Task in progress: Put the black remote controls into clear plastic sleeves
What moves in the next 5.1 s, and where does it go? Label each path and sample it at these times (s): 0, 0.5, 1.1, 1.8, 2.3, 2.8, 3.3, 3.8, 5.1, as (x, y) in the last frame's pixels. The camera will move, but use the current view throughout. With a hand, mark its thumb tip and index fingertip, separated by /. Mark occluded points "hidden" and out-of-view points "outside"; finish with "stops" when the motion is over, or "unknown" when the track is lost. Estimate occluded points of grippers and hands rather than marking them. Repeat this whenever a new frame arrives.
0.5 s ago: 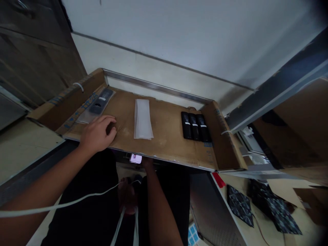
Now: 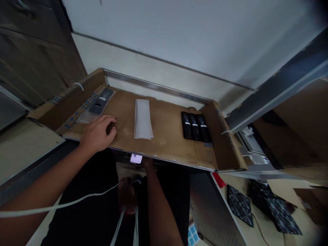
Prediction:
black remote control: (187, 126) (187, 126) (187, 126) (181, 127) (180, 126) (180, 126) (180, 126) (191, 125) (189, 163)
clear plastic sleeve: (143, 119) (143, 119) (143, 119) (143, 119) (144, 119) (144, 118) (143, 118) (167, 117) (180, 124)
left hand: (115, 128)/(117, 123) (115, 128)/(117, 123) (120, 127)/(121, 122) (145, 136)/(144, 126) (144, 134)/(145, 132) (141, 135)/(145, 130) (141, 131)/(144, 130) (169, 127)/(170, 128) (176, 139)/(178, 140)

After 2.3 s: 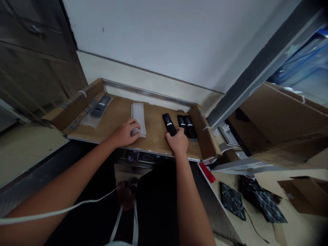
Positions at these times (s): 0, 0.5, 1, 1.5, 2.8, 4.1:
black remote control: (170, 125) (170, 125) (170, 125) (178, 123) (177, 153) (171, 146)
clear plastic sleeve: (139, 120) (139, 119) (139, 119) (158, 117) (170, 124) (164, 131)
left hand: (139, 132)/(140, 131) (137, 133)/(140, 129) (137, 130)/(139, 129) (159, 124)/(161, 125) (167, 136)/(168, 136) (170, 144)/(173, 145)
right hand: (169, 133)/(177, 130) (168, 132)/(175, 131) (169, 132)/(175, 131) (178, 127)/(179, 130) (184, 158)/(183, 164) (175, 153)/(177, 146)

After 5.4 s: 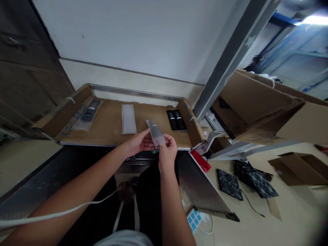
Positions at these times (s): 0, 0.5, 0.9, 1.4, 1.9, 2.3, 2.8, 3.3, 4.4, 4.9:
black remote control: (156, 135) (153, 138) (136, 122) (129, 119) (117, 113) (100, 111) (99, 110) (97, 112) stops
black remote control: (172, 120) (172, 120) (172, 120) (172, 120) (172, 120) (172, 120) (172, 120) (169, 119) (172, 131) (163, 134)
clear plastic sleeve: (156, 134) (155, 145) (141, 130) (135, 127) (122, 119) (100, 117) (96, 117) stops
clear plastic sleeve: (129, 119) (129, 119) (129, 119) (129, 119) (129, 119) (129, 119) (129, 119) (129, 119) (145, 112) (144, 113)
left hand: (152, 128)/(155, 136) (155, 128)/(159, 128) (144, 120)/(144, 120) (137, 116)/(136, 114) (123, 107)/(124, 107) (107, 113)/(104, 107) (105, 114)/(101, 109) (120, 118)/(120, 114) (154, 122)/(154, 123) (152, 122)/(153, 124)
right hand: (159, 142)/(163, 136) (159, 157)/(159, 155) (148, 145)/(149, 143) (152, 144)/(152, 143) (153, 150)/(150, 149) (169, 154)/(166, 154) (170, 134)/(172, 131) (166, 122)/(173, 122) (174, 133)/(175, 137) (165, 136)/(167, 140)

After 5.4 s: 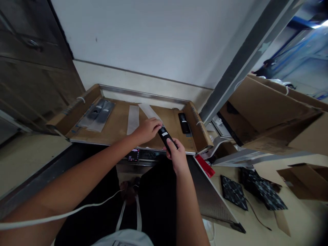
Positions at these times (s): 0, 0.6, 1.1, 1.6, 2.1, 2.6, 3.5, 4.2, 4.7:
black remote control: (166, 137) (162, 133) (157, 121) (156, 120) (159, 123) (154, 116) (114, 110) (113, 113) (113, 113)
black remote control: (184, 123) (184, 123) (184, 123) (184, 123) (184, 123) (184, 123) (184, 123) (178, 123) (176, 121)
clear plastic sleeve: (151, 115) (161, 121) (156, 119) (156, 120) (158, 124) (156, 123) (112, 115) stops
left hand: (160, 127)/(162, 129) (160, 130)/(163, 130) (158, 132)/(159, 133) (158, 133)/(158, 134) (158, 125)/(160, 132) (157, 116)/(160, 118) (118, 112)/(116, 103) (136, 134)/(137, 126) (133, 134)/(135, 132)
right hand: (168, 139)/(167, 141) (162, 137)/(164, 132) (160, 132)/(162, 131) (160, 129)/(162, 131) (165, 132)/(163, 130) (163, 143)/(170, 138) (172, 132)/(173, 132) (175, 126)/(182, 125) (173, 126)/(180, 125)

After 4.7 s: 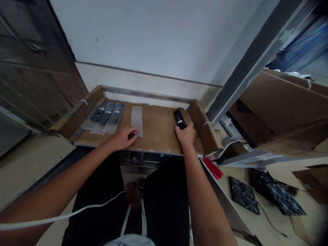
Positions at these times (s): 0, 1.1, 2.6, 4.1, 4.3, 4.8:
black remote control: (181, 122) (169, 129) (164, 127) (160, 125) stops
clear plastic sleeve: (137, 122) (144, 113) (144, 113) (156, 114) (157, 114) (158, 115)
left hand: (137, 137)/(139, 134) (154, 122)/(157, 120) (157, 123)/(160, 123) (157, 126)/(158, 124) stops
right hand: (178, 127)/(186, 125) (174, 132)/(172, 131) (164, 131)/(165, 129) (162, 125)/(168, 128) (161, 124)/(168, 128) (165, 121)/(169, 128)

